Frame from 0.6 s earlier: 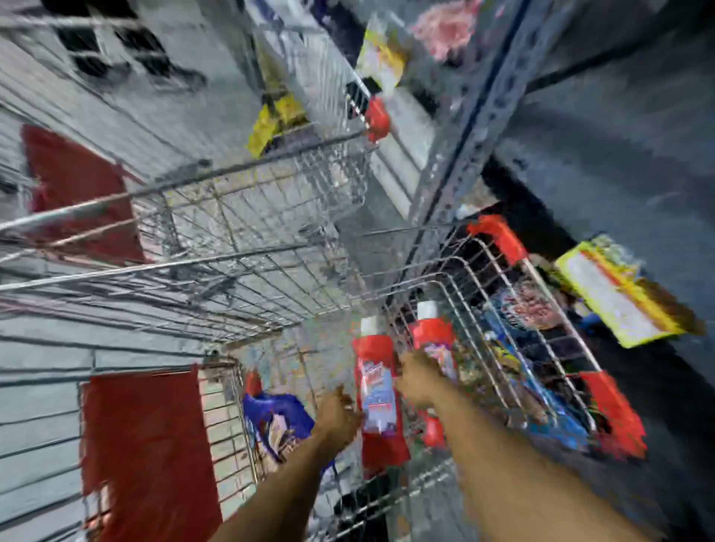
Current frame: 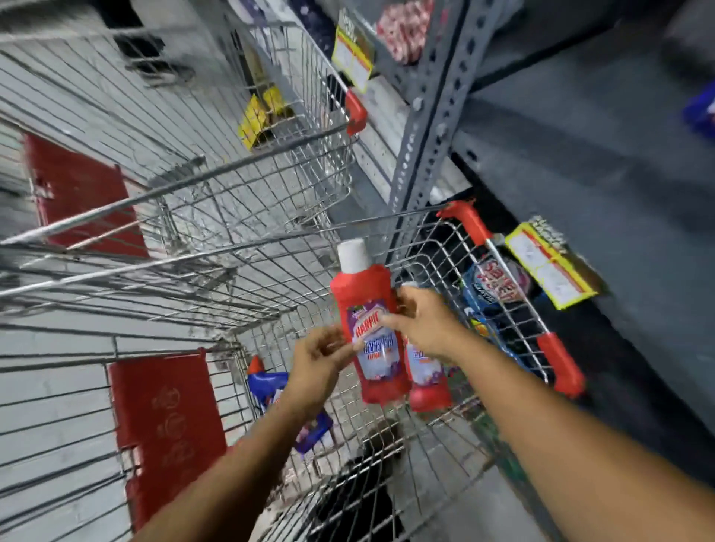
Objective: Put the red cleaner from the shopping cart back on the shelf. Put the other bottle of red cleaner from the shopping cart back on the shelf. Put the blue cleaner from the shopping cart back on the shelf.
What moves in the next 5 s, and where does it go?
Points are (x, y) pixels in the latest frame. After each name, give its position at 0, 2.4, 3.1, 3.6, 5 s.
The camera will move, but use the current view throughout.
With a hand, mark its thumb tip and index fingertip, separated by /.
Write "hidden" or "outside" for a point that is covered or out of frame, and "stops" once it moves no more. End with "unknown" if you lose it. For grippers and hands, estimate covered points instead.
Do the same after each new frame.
red Harpic cleaner bottle with white cap: (426, 369) (423, 347) (558, 370) hidden hidden
left hand: (362, 349)/(364, 336) (405, 355)/(410, 352) (507, 377)/(536, 357) outside (267, 407)/(272, 407)
right hand: (378, 318)/(377, 303) (433, 353)/(428, 348) (569, 405)/(599, 362) unknown

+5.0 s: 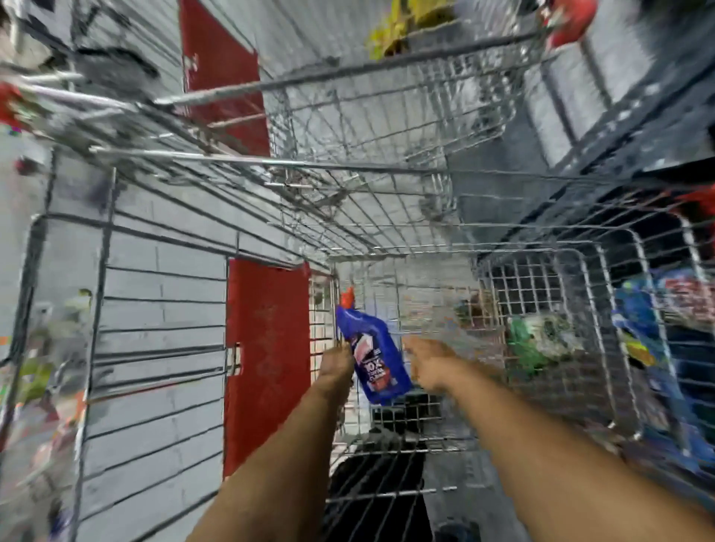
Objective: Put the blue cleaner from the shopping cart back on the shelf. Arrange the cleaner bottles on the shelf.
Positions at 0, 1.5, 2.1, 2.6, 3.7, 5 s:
dark blue Harpic bottle with orange-red cap: (373, 353) outside outside outside stops
right hand: (412, 369)/(406, 352) outside outside outside unknown

